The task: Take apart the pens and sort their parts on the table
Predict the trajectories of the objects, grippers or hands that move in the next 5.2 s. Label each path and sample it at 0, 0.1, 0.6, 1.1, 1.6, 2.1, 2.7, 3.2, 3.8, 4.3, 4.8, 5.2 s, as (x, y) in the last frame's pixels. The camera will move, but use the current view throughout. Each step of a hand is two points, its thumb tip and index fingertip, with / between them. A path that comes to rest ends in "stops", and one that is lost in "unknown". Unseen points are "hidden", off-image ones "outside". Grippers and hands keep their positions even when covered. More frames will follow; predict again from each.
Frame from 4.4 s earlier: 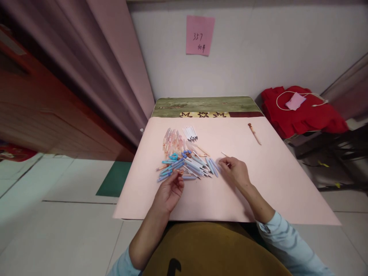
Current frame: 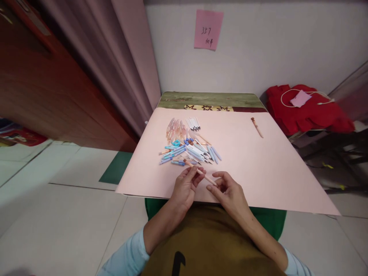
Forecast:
peach pen lower barrel with refill: (210, 181) (210, 181) (210, 182) (208, 180) (208, 184) (205, 186) (205, 185) (209, 181) (221, 162) (221, 161) (219, 161) (222, 161)
peach pen upper barrel: (193, 167) (194, 166) (194, 168) (193, 167) (193, 167) (196, 168) (198, 167) (202, 162) (218, 148) (219, 147) (211, 150) (212, 152)
brown pen topper: hidden hidden hidden hidden hidden hidden hidden hidden hidden (182, 140) (192, 139) (197, 143)
left hand: (199, 167)/(198, 169) (198, 166)/(197, 168) (200, 168)/(200, 171) (196, 167)/(197, 168) (200, 168)/(202, 173) (204, 171)/(204, 176) (205, 173)/(204, 179) (208, 170)/(207, 174) (179, 142)/(182, 144) (180, 144)/(182, 147) (190, 144)/(189, 144) (194, 150)/(197, 149)
right hand: (209, 184)/(211, 178) (209, 184)/(213, 184) (207, 185)/(212, 184) (226, 176)/(213, 184) (213, 181)/(210, 194) (207, 186)/(208, 195) (201, 191)/(207, 190) (206, 182)/(208, 187) (217, 167)/(218, 169) (218, 167)/(218, 169) (217, 166)/(215, 165) (221, 165)/(218, 163)

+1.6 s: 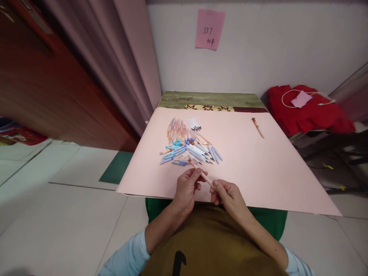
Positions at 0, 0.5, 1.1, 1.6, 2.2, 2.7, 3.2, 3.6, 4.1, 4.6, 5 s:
peach pen lower barrel with refill: (210, 184) (207, 186) (207, 185) (211, 184) (222, 165) (222, 164) (220, 164) (223, 164) (225, 165) (225, 167) (224, 172)
peach pen upper barrel: (195, 167) (199, 168) (200, 167) (204, 164) (219, 151) (219, 150) (212, 153) (212, 155) (213, 156) (212, 158) (212, 160)
brown pen topper: hidden hidden hidden hidden hidden (182, 142) (192, 142) (197, 146) (198, 147) (199, 148) (202, 150)
left hand: (202, 168)/(203, 172) (206, 171)/(206, 176) (207, 173)/(206, 179) (210, 170)/(208, 174) (180, 142)/(183, 144) (181, 144)/(183, 147) (191, 144)/(191, 144) (195, 150)/(199, 149) (196, 149)/(199, 149) (195, 152)/(201, 150) (197, 153)/(202, 149)
right hand: (214, 181)/(212, 194) (208, 186)/(210, 195) (203, 191)/(209, 190) (207, 182)/(209, 187) (219, 167)/(219, 169) (220, 167)/(219, 169) (219, 166)/(216, 165) (222, 165)/(219, 163) (224, 167)/(221, 165) (223, 169)/(220, 167) (220, 173)/(221, 174)

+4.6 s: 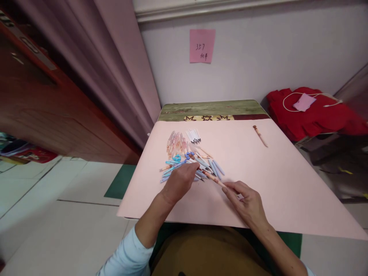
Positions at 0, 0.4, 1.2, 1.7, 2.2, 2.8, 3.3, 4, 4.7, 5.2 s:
peach pen lower barrel with refill: (227, 188) (226, 193) (264, 145) (261, 140) (260, 141) (264, 142) stops
peach pen upper barrel: (213, 178) (212, 180) (257, 133) (256, 130) (255, 131) (258, 132) stops
brown pen topper: (198, 168) (201, 170) (254, 127) (253, 125) (252, 125) (255, 127) stops
left hand: (194, 171)/(201, 169) (196, 173)/(201, 168) (189, 184)/(190, 169) (187, 185)/(187, 171) (187, 186)/(187, 171) (186, 189)/(188, 178) (159, 174)/(159, 173) (162, 170)/(163, 168) (178, 175)/(180, 179) (179, 175)/(180, 178)
right hand: (225, 190)/(222, 186) (222, 193)/(224, 194) (265, 147)/(266, 149) (264, 137)/(265, 140) (267, 137)/(266, 140) (221, 161)/(220, 163) (224, 158)/(223, 159) stops

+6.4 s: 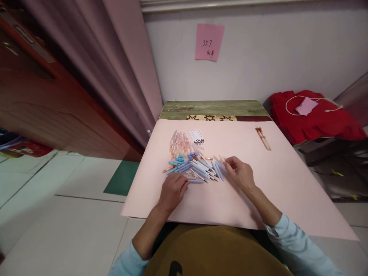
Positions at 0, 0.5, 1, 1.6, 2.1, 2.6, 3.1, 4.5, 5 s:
peach pen lower barrel: (223, 160) (214, 184) (208, 183) (222, 199) (217, 200) (215, 204) (239, 187) (243, 171) (246, 172)
white ink refill: hidden hidden hidden (195, 190) (198, 190) (202, 194) (237, 180) (237, 166) hidden
left hand: (188, 182)/(188, 183) (188, 183)/(189, 185) (188, 189)/(190, 189) (199, 189)/(198, 188) (201, 190)/(199, 186) (211, 199)/(209, 193) (195, 189)/(193, 183) (177, 187)/(170, 178) (179, 185)/(177, 179)
right hand: (225, 164)/(226, 165) (212, 186)/(213, 184) (211, 185)/(210, 183) (213, 205)/(215, 202) (222, 208)/(220, 211) (218, 213)/(214, 212) (241, 193)/(238, 188) (244, 170)/(241, 167) (220, 162)/(217, 161)

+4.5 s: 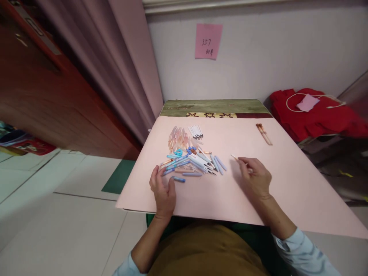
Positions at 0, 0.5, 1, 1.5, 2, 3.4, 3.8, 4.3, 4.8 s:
peach pen upper barrel: (206, 153) (206, 153) (206, 153) (207, 151) (216, 151) (221, 158) (208, 167) (212, 164) (214, 168)
left hand: (172, 177)/(165, 168) (174, 176)/(172, 170) (177, 175)/(176, 170) (177, 176)/(177, 172) (177, 177)/(177, 172) (175, 171)/(163, 161) (174, 171)/(165, 163) (176, 172)/(167, 163) (176, 172)/(168, 164)
right hand: (243, 160)/(240, 159) (218, 153)/(215, 153) (217, 154)/(214, 155) (210, 151)/(209, 152) (217, 156)/(215, 157) (221, 157)/(220, 160) (207, 172)/(208, 172) (214, 165)/(212, 166) (216, 172)/(215, 172)

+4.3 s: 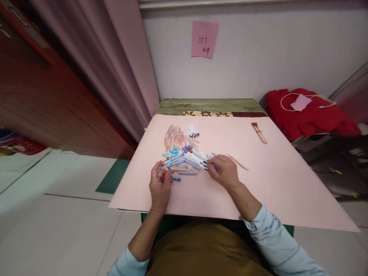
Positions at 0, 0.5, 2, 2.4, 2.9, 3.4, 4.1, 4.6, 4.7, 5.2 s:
peach pen upper barrel: (208, 163) (210, 167) (203, 167) (203, 170) (203, 169) (206, 166) (206, 165) (213, 164) (214, 164) (221, 159)
left hand: (171, 171)/(162, 162) (171, 171)/(164, 163) (182, 172)/(179, 171) (204, 169)/(201, 173) (201, 167)/(199, 168) (159, 167)/(159, 165) (179, 170)/(180, 159) (176, 168)/(176, 159) (174, 167)/(175, 160) (164, 165)/(165, 160)
right hand: (210, 164)/(208, 165) (212, 171)/(211, 171) (205, 175)/(203, 168) (204, 175)/(202, 170) (205, 172)/(202, 170) (208, 170)/(206, 166) (209, 169)/(209, 165) (214, 167)/(209, 165) (215, 166)/(211, 163) (220, 163)/(220, 162)

